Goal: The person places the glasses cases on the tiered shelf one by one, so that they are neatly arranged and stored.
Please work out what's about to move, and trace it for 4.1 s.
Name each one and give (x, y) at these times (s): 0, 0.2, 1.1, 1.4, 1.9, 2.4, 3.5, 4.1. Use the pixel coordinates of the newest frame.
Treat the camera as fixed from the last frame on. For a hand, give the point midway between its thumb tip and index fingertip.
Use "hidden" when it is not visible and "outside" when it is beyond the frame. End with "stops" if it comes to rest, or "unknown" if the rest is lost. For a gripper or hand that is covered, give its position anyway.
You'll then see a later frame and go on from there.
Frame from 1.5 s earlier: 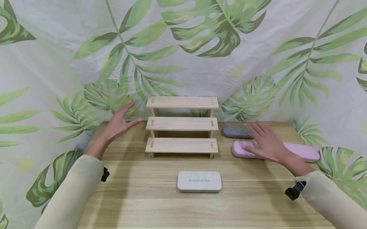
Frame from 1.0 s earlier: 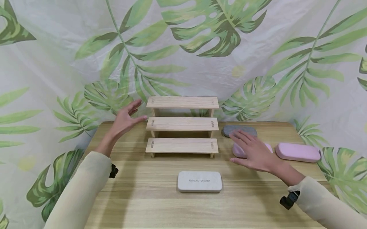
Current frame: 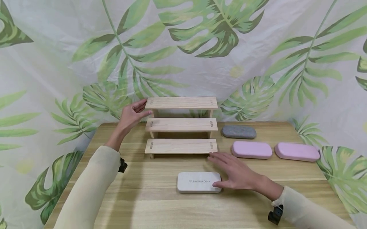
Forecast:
white glasses case: (199, 182) (199, 182) (199, 182) (199, 182) (199, 183) (199, 182) (202, 175) (206, 161)
right hand: (203, 170) (202, 172) (195, 179) (194, 181) (194, 181) (194, 180) (198, 172) (202, 159)

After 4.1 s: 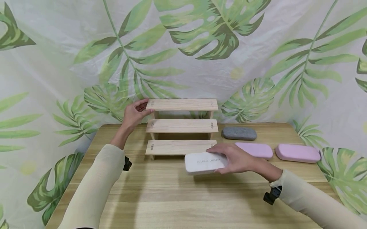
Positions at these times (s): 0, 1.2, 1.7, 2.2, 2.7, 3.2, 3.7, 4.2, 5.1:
white glasses case: (207, 162) (207, 134) (207, 125) (206, 119) (204, 113) (201, 108) (197, 103) (193, 101) (189, 102)
right hand: (203, 160) (204, 133) (204, 125) (203, 119) (201, 112) (197, 108) (194, 104) (190, 102) (185, 101)

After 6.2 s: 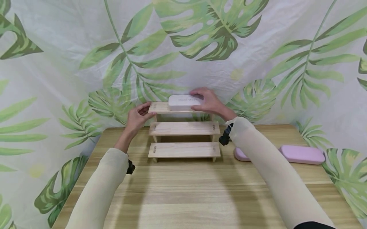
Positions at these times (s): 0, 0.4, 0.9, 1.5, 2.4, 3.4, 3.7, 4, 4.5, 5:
right hand: (184, 101) (186, 101) (194, 102) (204, 110) (218, 122) (231, 133) (234, 137) (237, 141) (238, 146) (240, 151)

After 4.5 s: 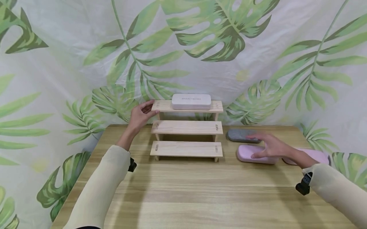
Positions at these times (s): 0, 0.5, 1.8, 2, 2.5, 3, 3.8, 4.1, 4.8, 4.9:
pink glasses case: (257, 154) (257, 154) (257, 154) (257, 154) (257, 154) (258, 153) (259, 150) (259, 147) (255, 143) (253, 143)
right hand: (241, 147) (242, 152) (246, 153) (246, 153) (246, 153) (247, 152) (249, 149) (249, 147) (246, 143) (245, 142)

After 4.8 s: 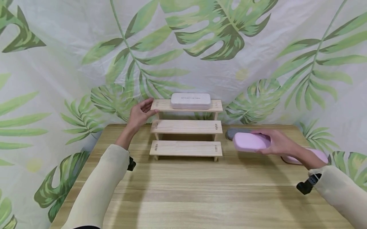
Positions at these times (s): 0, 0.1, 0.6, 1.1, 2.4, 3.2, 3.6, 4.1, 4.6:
pink glasses case: (254, 142) (253, 142) (246, 139) (240, 136) (225, 132) (215, 128) (209, 126) (202, 124) (195, 125)
right hand: (245, 142) (244, 142) (238, 138) (232, 136) (218, 132) (208, 127) (202, 126) (195, 125) (188, 125)

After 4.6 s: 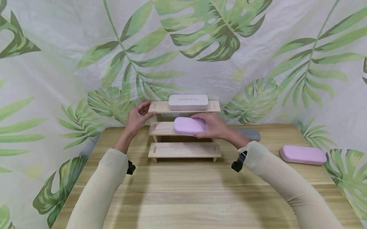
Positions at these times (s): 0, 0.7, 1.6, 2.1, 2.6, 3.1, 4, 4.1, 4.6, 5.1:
pink glasses case: (193, 126) (184, 126) (178, 127) (174, 127) (174, 126) (174, 126) (170, 126) stops
right hand: (186, 126) (176, 126) (170, 127) (167, 127) (171, 127) (177, 127) (172, 126) stops

